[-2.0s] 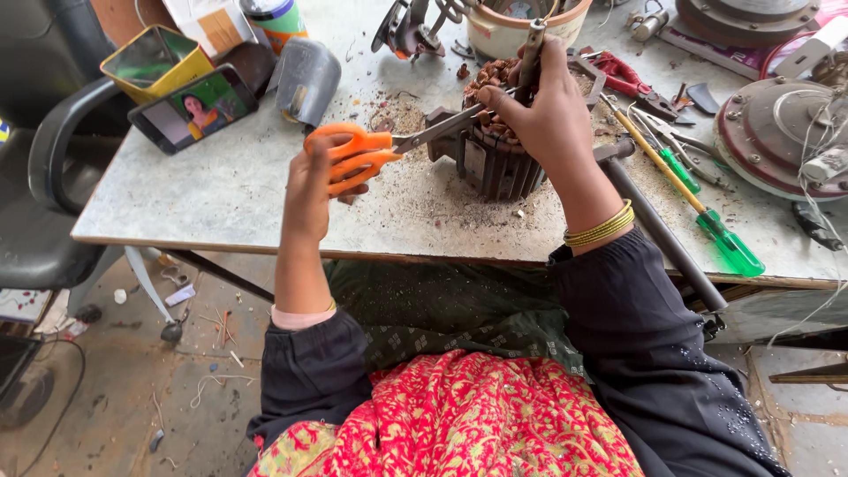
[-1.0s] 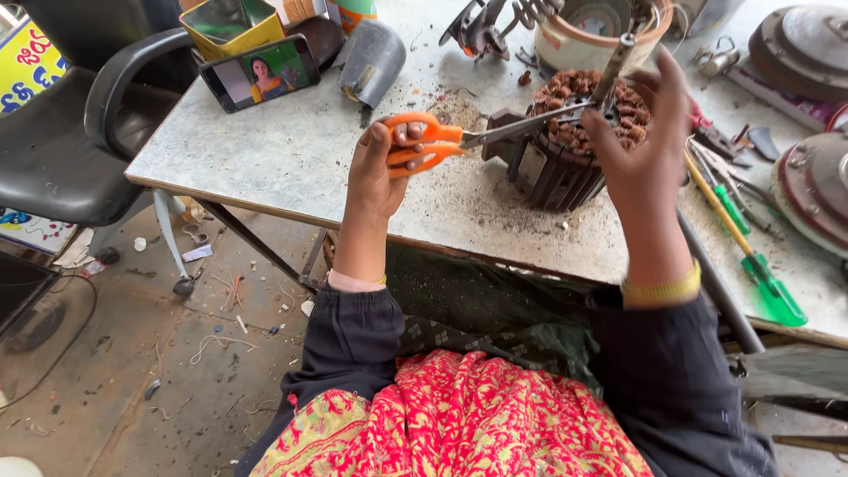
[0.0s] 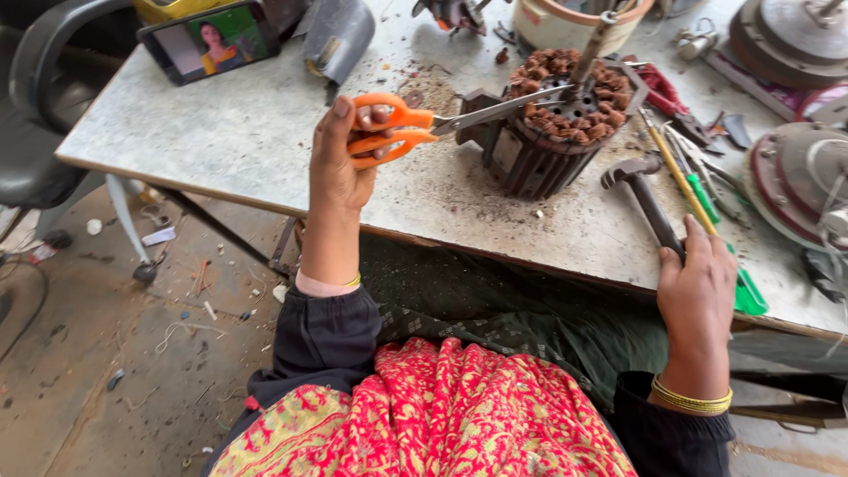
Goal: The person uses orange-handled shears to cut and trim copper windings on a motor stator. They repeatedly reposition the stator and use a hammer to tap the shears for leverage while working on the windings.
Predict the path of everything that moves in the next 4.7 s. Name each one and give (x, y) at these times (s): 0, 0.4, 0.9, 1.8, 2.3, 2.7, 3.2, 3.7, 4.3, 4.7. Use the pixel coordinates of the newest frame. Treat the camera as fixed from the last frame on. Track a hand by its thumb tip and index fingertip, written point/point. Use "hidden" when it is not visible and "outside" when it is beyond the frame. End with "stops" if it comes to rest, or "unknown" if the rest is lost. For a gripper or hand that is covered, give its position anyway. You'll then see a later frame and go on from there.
orange-handled shears: (439, 127) (439, 125) (440, 127) (440, 126) (445, 132) (429, 153) (395, 151) (414, 181) (464, 220) (510, 225)
dark metal claw hammer: (659, 223) (672, 218) (664, 136) outside (828, 104) (755, 83) (699, 215) (671, 220) (670, 233) (670, 233)
left hand: (339, 102)/(361, 125) (340, 107)/(361, 127) (341, 109)/(361, 129) (341, 115)/(358, 134) (343, 115)/(360, 138) (337, 136)/(352, 163) (285, 161)/(309, 192) (308, 190)/(323, 205) (364, 282)/(383, 240) (497, 364)/(482, 323)
right hand: (666, 249)/(690, 223) (660, 244)/(667, 221) (620, 181)/(668, 116) (694, 173)/(770, 117) (696, 172)/(778, 109) (684, 192)/(759, 123) (682, 245)/(713, 203) (662, 241)/(671, 212) (497, 278)/(492, 219) (516, 228)/(487, 179)

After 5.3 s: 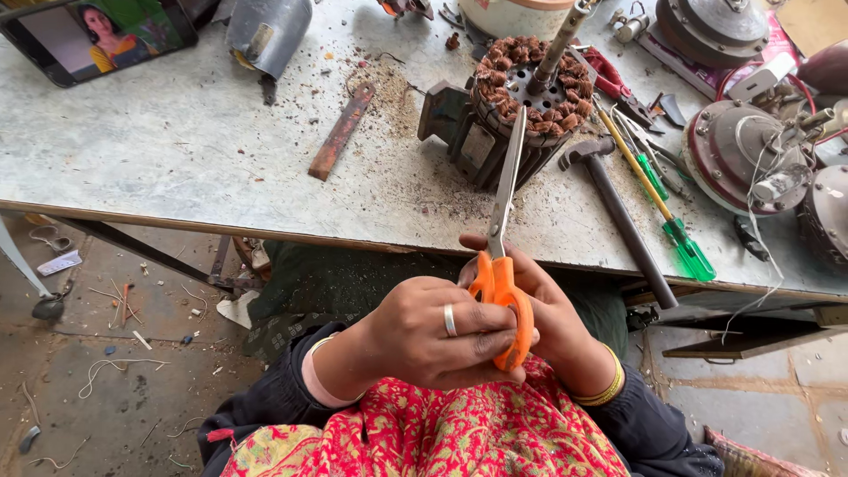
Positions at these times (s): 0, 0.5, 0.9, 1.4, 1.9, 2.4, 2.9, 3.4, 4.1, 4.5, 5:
orange-handled shears: (497, 249) (504, 252) (508, 261) (540, 272) (557, 260) (584, 269) (551, 256) (555, 260) (601, 290) (599, 269) (550, 258)
motor stator with copper windings: (519, 117) (519, 117) (519, 117) (516, 120) (529, 125) (538, 127) (536, 125) (534, 124) (540, 130) stops
left hand: (515, 380)/(512, 339) (514, 383)/(519, 349) (515, 349)/(529, 314) (495, 148)/(483, 33) (522, 153)/(494, 49) (536, 156)/(494, 58) (535, 158)/(493, 60) (530, 159)/(488, 60) (536, 171)/(490, 72) stops
right hand: (502, 283)/(470, 237) (501, 313)/(480, 253) (531, 340)/(488, 278) (639, 334)/(510, 289) (643, 305)/(525, 274) (684, 309)/(553, 285) (593, 309)/(536, 274) (568, 312)/(551, 265) (657, 350)/(586, 304) (677, 312)/(588, 289) (524, 313)/(559, 254)

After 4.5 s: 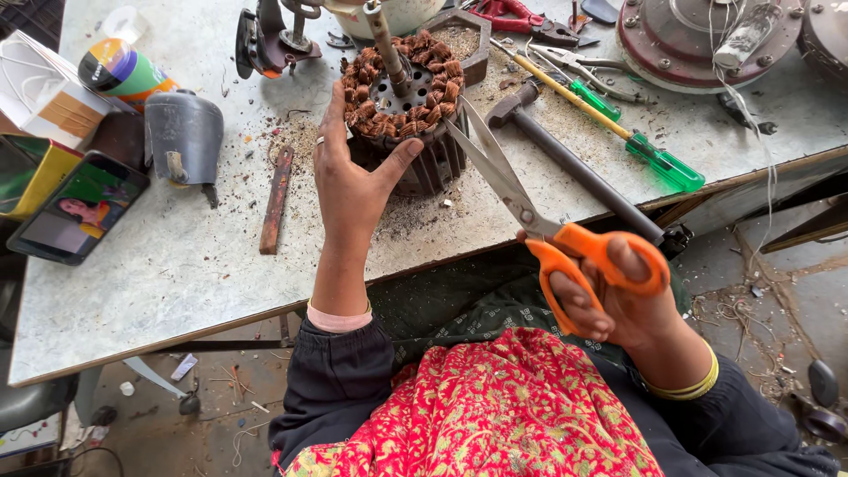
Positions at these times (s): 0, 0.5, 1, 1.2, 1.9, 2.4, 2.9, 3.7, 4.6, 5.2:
orange-handled shears: (533, 223) (496, 225) (524, 230) (530, 221) (497, 227) (516, 250) (538, 239) (536, 235) (511, 242) (534, 225)
left hand: (425, 149)/(337, 86) (425, 151)/(336, 86) (388, 147)/(324, 44) (396, 150)/(322, 50) (436, 152)/(336, 45) (383, 165)/(329, 21) (415, 169)/(332, 46) (416, 169)/(338, 53) stops
right hand: (626, 236)/(537, 245) (492, 291)/(504, 216) (603, 255)/(528, 258) (607, 245)/(538, 249) (497, 282)/(503, 216) (554, 311)/(515, 256) (629, 256)/(540, 263) (631, 248)/(539, 254) (526, 302)/(513, 242) (627, 230)/(550, 265)

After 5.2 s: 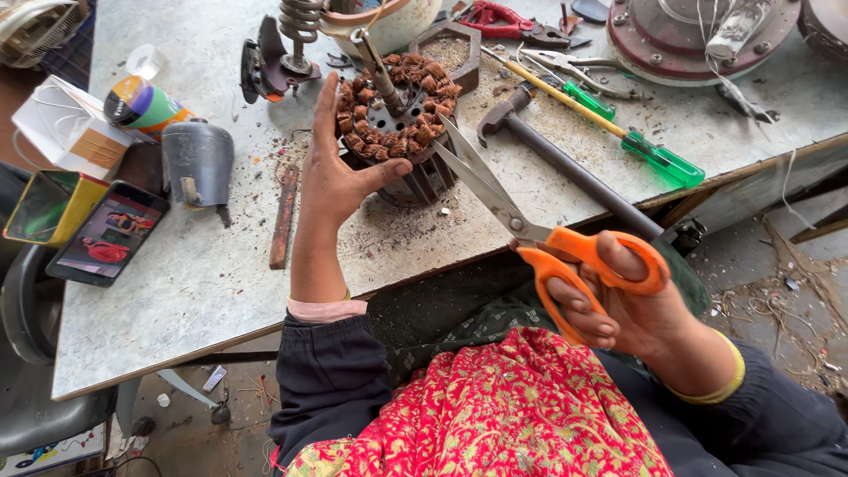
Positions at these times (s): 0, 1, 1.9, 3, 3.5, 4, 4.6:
orange-handled shears: (523, 229) (506, 215) (549, 178) (418, 222) (348, 240) (321, 236) (326, 230)
motor stator with copper windings: (404, 130) (399, 132) (449, 102) (340, 163) (340, 163) (360, 147) (366, 155)
left hand: (408, 179)/(331, 76) (412, 176)/(329, 75) (466, 3)/outside (509, 357)/(484, 289) (361, 310)/(355, 287) (300, 296)/(306, 259) (281, 265)/(311, 261)
right hand: (616, 230)/(543, 268) (597, 217)/(507, 238) (642, 196)/(549, 198) (464, 284)/(444, 221) (431, 89)/(423, 31) (353, 26)/(333, 27) (356, 30)/(341, 31)

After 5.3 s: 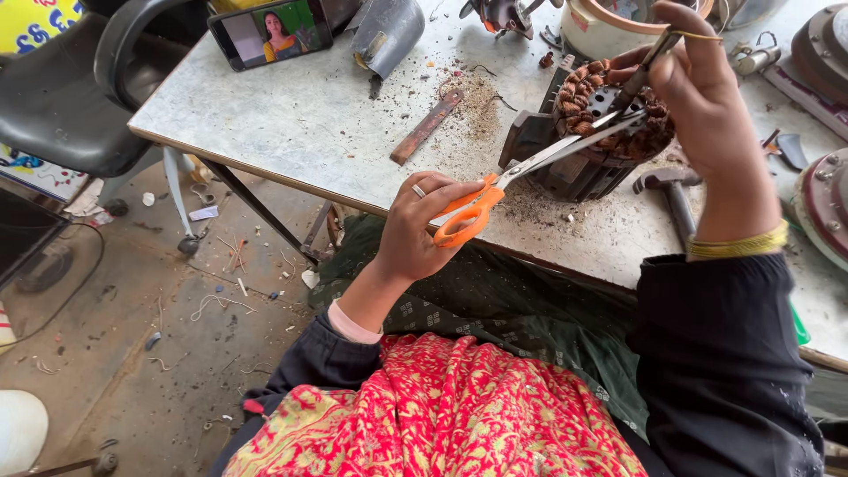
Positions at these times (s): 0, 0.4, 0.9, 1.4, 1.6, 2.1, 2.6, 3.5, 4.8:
orange-handled shears: (505, 178) (504, 182) (528, 190) (509, 184) (505, 173) (484, 158) (491, 162) (496, 165) (493, 149)
left hand: (479, 220)/(477, 185) (479, 252)/(475, 189) (511, 263)/(506, 207) (459, 245)/(474, 195) (441, 220)/(460, 179) (405, 181)/(439, 161) (425, 197)/(447, 165) (435, 194)/(455, 169) (403, 126)/(450, 146)
right hand: (654, 72)/(664, 15) (634, 125)/(656, 35) (616, 128)/(656, 38) (637, 114)/(654, 38) (635, 112)/(660, 36) (623, 113)/(657, 46) (618, 113)/(616, 104) (609, 115)/(612, 108) (597, 110)/(607, 95)

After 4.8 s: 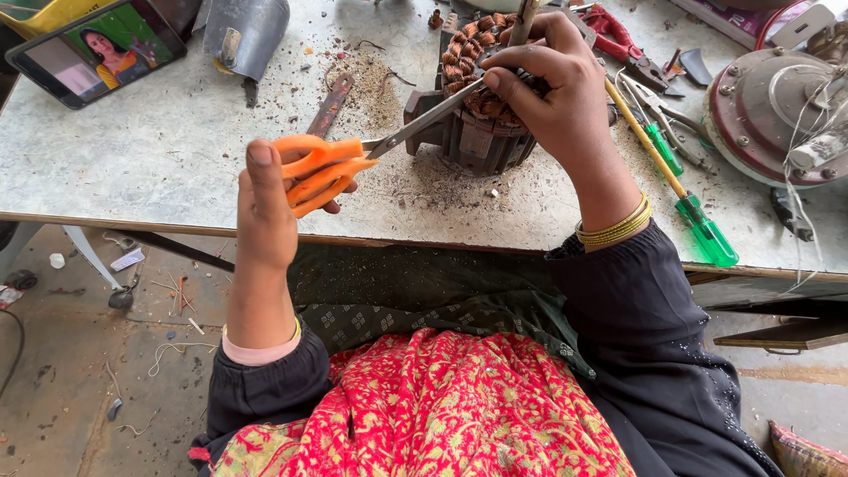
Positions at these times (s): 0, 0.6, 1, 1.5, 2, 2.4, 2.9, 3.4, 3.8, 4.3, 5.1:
orange-handled shears: (378, 148) (367, 137) (364, 128) (377, 156) (377, 168) (385, 162) (379, 168) (384, 173) (387, 165) (386, 172) (377, 172)
dark metal claw hammer: (638, 219) (638, 219) (638, 219) (638, 219) (638, 219) (638, 219) (624, 196) (621, 197) (638, 221) (618, 196) (622, 182)
left hand: (253, 151)/(334, 151) (226, 109)/(325, 132) (225, 104)/(318, 121) (278, 193)/(324, 156) (270, 225)/(338, 170) (279, 193)/(357, 166) (248, 218)/(351, 165) (277, 228)/(358, 173) (258, 192)/(354, 160) (281, 219)/(365, 172) (291, 209)/(359, 178)
right hand: (485, 77)/(491, 59) (482, 77)/(495, 65) (479, 72)/(493, 62) (490, 78)/(503, 77) (492, 73)/(503, 79) (532, 81)/(537, 44) (619, 235)/(647, 201) (598, 217)/(627, 176) (507, 164)/(516, 111) (598, 198)/(640, 146) (634, 234)/(674, 162)

